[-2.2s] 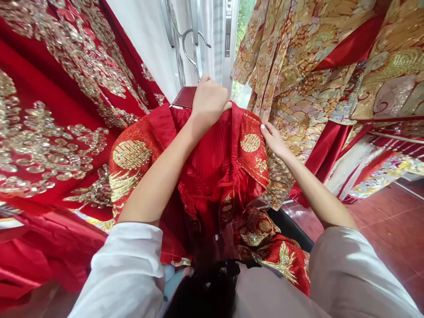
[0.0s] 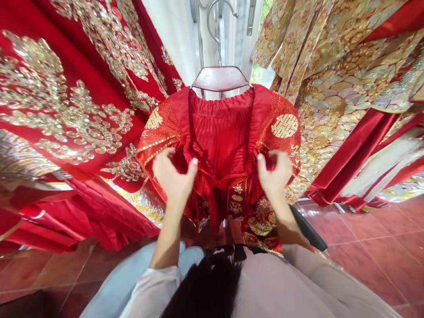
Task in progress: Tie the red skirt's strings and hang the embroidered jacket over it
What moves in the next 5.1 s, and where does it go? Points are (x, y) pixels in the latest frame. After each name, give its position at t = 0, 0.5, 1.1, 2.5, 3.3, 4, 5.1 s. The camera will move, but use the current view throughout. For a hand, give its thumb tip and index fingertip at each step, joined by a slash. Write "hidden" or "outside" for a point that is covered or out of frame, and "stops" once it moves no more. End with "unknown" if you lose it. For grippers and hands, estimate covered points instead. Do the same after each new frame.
red pleated skirt with gold embroidery: (220, 163) (222, 160) (221, 160) (227, 161) (228, 160) (226, 156) (223, 154)
left hand: (191, 152)/(177, 147) (221, 176)/(217, 180) (226, 190)/(223, 190) (224, 210)/(226, 211) (225, 198)/(228, 207) (227, 194)/(230, 201) (223, 192)/(224, 198)
right hand: (262, 151)/(266, 151) (225, 174)/(235, 178) (236, 176)/(246, 184) (225, 195)/(225, 200) (221, 193)/(224, 202) (226, 167)/(223, 171) (218, 165)/(219, 166)

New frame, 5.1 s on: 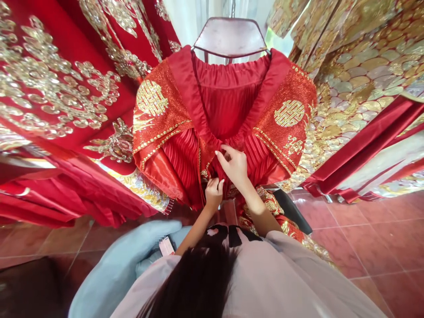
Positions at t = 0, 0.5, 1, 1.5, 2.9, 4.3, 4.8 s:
left hand: (221, 179)/(222, 185) (214, 169)/(218, 176) (222, 181)/(226, 184) (205, 173)/(209, 172) (166, 171)/(157, 167) (170, 105)/(160, 101) (215, 136)/(208, 126)
right hand: (218, 151)/(219, 152) (222, 172)/(222, 175) (219, 176)/(217, 179) (218, 176)/(219, 180) (221, 177)/(222, 183) (282, 109)/(281, 110) (244, 116)/(238, 119)

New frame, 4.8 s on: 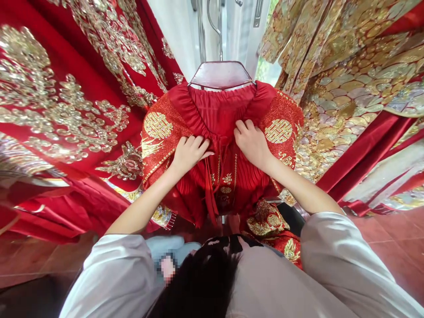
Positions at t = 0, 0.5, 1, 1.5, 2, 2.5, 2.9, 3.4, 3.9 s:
left hand: (212, 152)/(207, 143) (218, 148)/(219, 149) (218, 145)/(213, 150) (175, 112)/(172, 112) unknown
right hand: (238, 133)/(234, 136) (232, 145)/(232, 147) (227, 134)/(233, 138) (271, 118)/(265, 118) (238, 131)/(232, 134) (223, 115)/(216, 111) (223, 112)/(215, 118) (241, 120)/(239, 121) (235, 107)/(240, 112)

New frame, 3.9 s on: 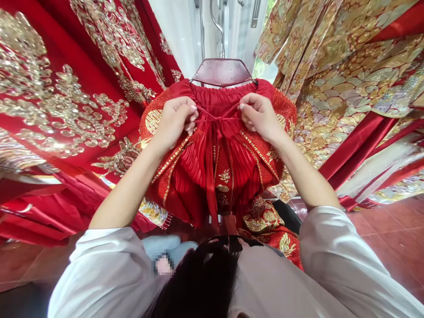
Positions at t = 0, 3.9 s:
red pleated skirt with gold embroidery: (217, 152) (257, 153)
red and gold embroidered jacket: (272, 230) (235, 227)
left hand: (199, 106)/(195, 117) (214, 231)/(215, 223)
right hand: (235, 106)/(241, 111) (221, 215)/(207, 212)

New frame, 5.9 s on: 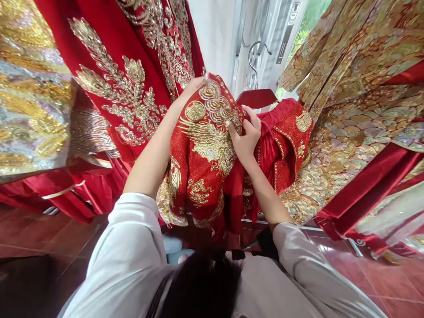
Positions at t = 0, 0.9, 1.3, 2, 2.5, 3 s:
red and gold embroidered jacket: (204, 150) (212, 170) (215, 171) (217, 169) (216, 167) (210, 164)
left hand: (218, 90)/(214, 88) (235, 113)/(233, 109) (233, 110)/(233, 101) (231, 114)/(235, 98) (233, 113)/(235, 99) (229, 117)/(232, 110)
right hand: (228, 123)/(225, 123) (245, 121)/(239, 124) (239, 113)/(242, 116) (243, 118)/(241, 120) stops

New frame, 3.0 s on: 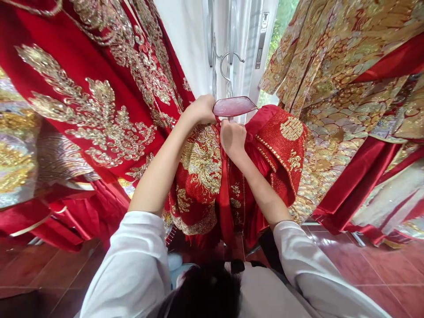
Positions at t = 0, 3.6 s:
red pleated skirt with gold embroidery: (255, 166) (231, 170)
red and gold embroidered jacket: (197, 175) (187, 160)
left hand: (212, 126)/(214, 119) (237, 108)/(251, 98)

